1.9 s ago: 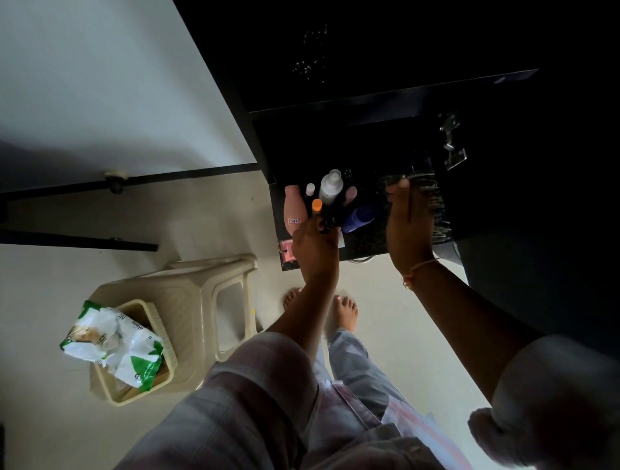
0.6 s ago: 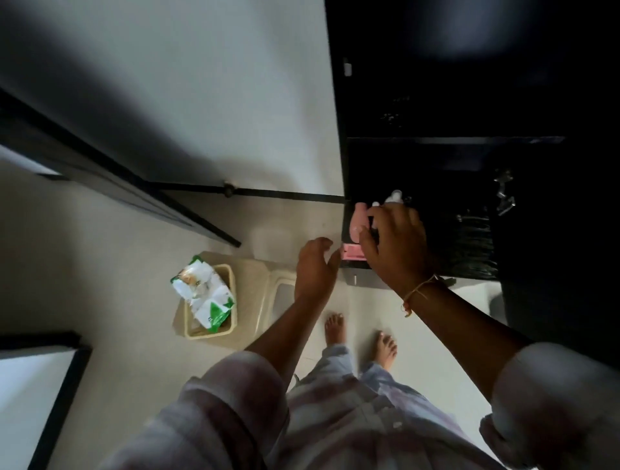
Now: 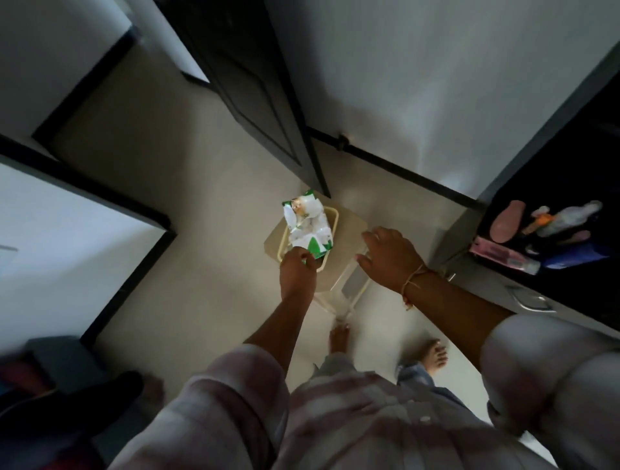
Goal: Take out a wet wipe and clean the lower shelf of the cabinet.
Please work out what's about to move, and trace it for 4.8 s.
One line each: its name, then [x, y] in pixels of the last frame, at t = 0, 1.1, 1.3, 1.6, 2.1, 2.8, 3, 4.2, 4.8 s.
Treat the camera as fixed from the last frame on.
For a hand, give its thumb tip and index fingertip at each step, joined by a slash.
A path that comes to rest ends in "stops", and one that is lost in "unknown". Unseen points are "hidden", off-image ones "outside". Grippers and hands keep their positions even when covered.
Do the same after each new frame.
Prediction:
white wet wipe: hidden hidden hidden [310, 225] [301, 231] [312, 226] [335, 238] [592, 358] outside
left hand: [309, 255]/[308, 256] [304, 229]/[306, 227] [306, 227]/[307, 227] [305, 224]/[307, 227] [302, 229]/[302, 229] [295, 230]/[299, 227] [318, 238]/[325, 237] [573, 352]/[590, 351] [548, 327]/[566, 299]
right hand: [355, 255]/[363, 235] [312, 250]/[316, 236] [312, 252]/[316, 238] [312, 251]/[316, 238] [312, 251]/[317, 238] [316, 235]/[314, 222] [336, 236]/[338, 233] [584, 360]/[594, 360] outside/[619, 316]

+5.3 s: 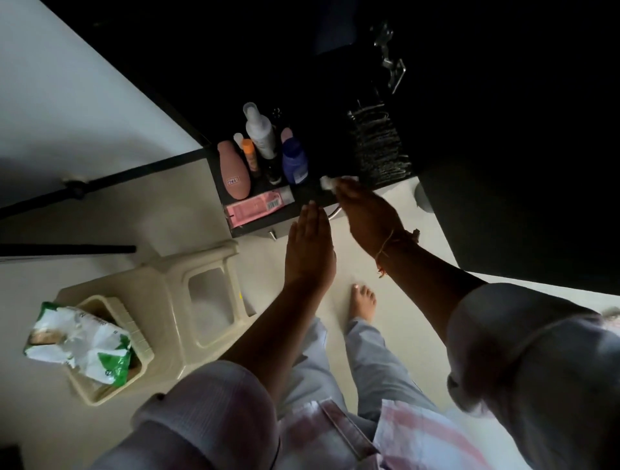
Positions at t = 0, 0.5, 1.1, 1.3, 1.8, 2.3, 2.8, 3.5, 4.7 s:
white wet wipe: [334, 182] [336, 186] [343, 180] [341, 174] [337, 161] [331, 171] [346, 169] hidden [332, 109]
left hand: [327, 245]/[317, 206] [323, 254]/[312, 215] [324, 253]/[312, 215] [324, 249]/[313, 213] [324, 242]/[312, 208] [323, 241]/[311, 204] [322, 234]/[312, 201] [322, 234]/[313, 206] [342, 242]/[327, 195]
right hand: [342, 199]/[337, 190] [352, 216]/[340, 198] [353, 201]/[345, 190] unknown

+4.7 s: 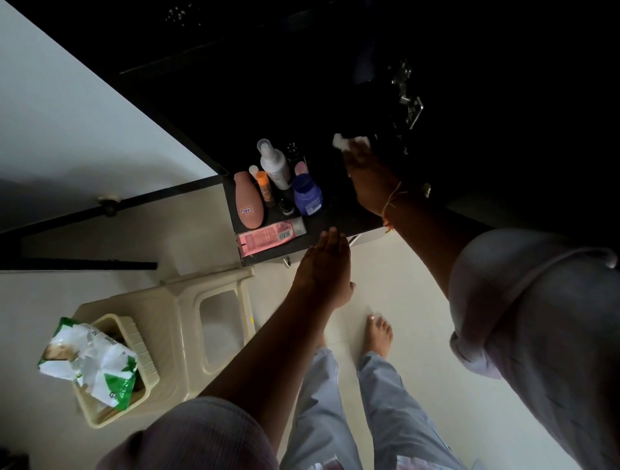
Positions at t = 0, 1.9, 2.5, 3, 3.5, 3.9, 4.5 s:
white wet wipe: [349, 142] hidden hidden [392, 144] [340, 186] [362, 214] [398, 202]

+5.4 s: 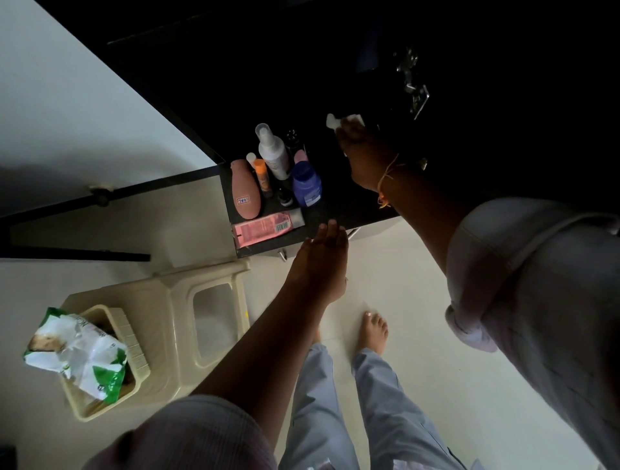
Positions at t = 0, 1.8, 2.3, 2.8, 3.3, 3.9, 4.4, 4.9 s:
white wet wipe: [343, 121] [335, 200] [328, 244] [325, 252] [306, 245] [283, 247] [156, 290] [69, 382]
left hand: [344, 270]/[340, 221] [347, 267]/[338, 221] [324, 292]/[316, 255] [286, 268]/[273, 245] [257, 240]/[236, 230] [269, 248]/[266, 250] [134, 308]/[139, 305] [77, 389]/[57, 402]
right hand: [351, 188]/[338, 170] [345, 222]/[337, 211] [352, 256]/[338, 246] [335, 254]/[322, 247] [313, 237]/[308, 239] [282, 249]/[283, 237] [180, 280]/[180, 270] [130, 341]/[135, 329]

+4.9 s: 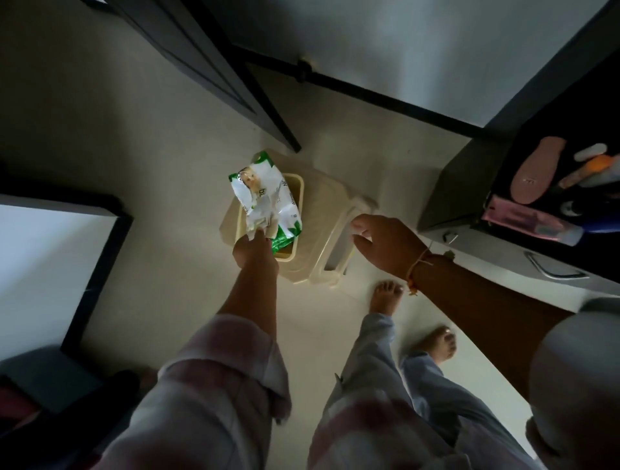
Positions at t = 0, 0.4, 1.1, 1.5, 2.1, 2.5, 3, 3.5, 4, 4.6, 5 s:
blue bottle: [601, 226] [601, 226] [601, 226] outside outside outside outside outside outside stops
white spray bottle: [606, 174] [606, 174] [606, 174] [606, 174] [606, 174] [606, 174] [606, 174] [606, 174] [606, 174] outside outside
left hand: [266, 233]/[243, 230] [324, 215]/[304, 209] outside outside outside outside outside outside outside outside outside
right hand: [354, 235]/[352, 225] [423, 231]/[419, 228] outside outside outside outside outside outside outside outside outside

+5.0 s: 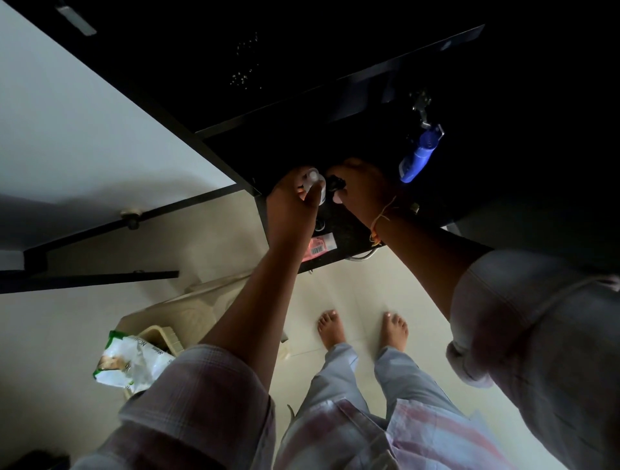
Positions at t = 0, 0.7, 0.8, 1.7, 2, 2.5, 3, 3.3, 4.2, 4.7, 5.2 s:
white spray bottle: [314, 185] [366, 187] [372, 186] [397, 174] [395, 172] [394, 180] stops
small white-capped bottle: [289, 195] [289, 195] [289, 195] [289, 195] [289, 195] [289, 195] [289, 195] [289, 195] [344, 174] [367, 178] [370, 179]
small pink bottle: [338, 197] [392, 208] [399, 208] hidden hidden [425, 200] [432, 198] stops
small bottle with black patterned cap: [334, 183] [388, 196] [397, 196] [419, 186] stops
small black jar: [320, 225] [320, 225] [320, 225] [320, 225] [320, 225] [320, 225] [320, 225] [319, 222] [395, 217] [401, 210] [404, 209]
left hand: [319, 179]/[320, 177] [375, 181]/[370, 172] [382, 180]/[377, 173] [411, 167]/[403, 164] [411, 173]/[400, 165] [402, 203]/[377, 176] [289, 238]/[276, 221] [295, 206]/[283, 186] [351, 179]/[347, 165] [371, 180]/[368, 169] [375, 180]/[369, 164]
right hand: [340, 190]/[330, 172] [395, 203]/[391, 180] [401, 203]/[397, 179] [427, 189]/[432, 170] [425, 190]/[434, 168] [420, 201]/[442, 174] [330, 231]/[333, 215] [312, 229]/[315, 213] [390, 217]/[394, 214] [400, 211]/[405, 199] [400, 212]/[407, 198]

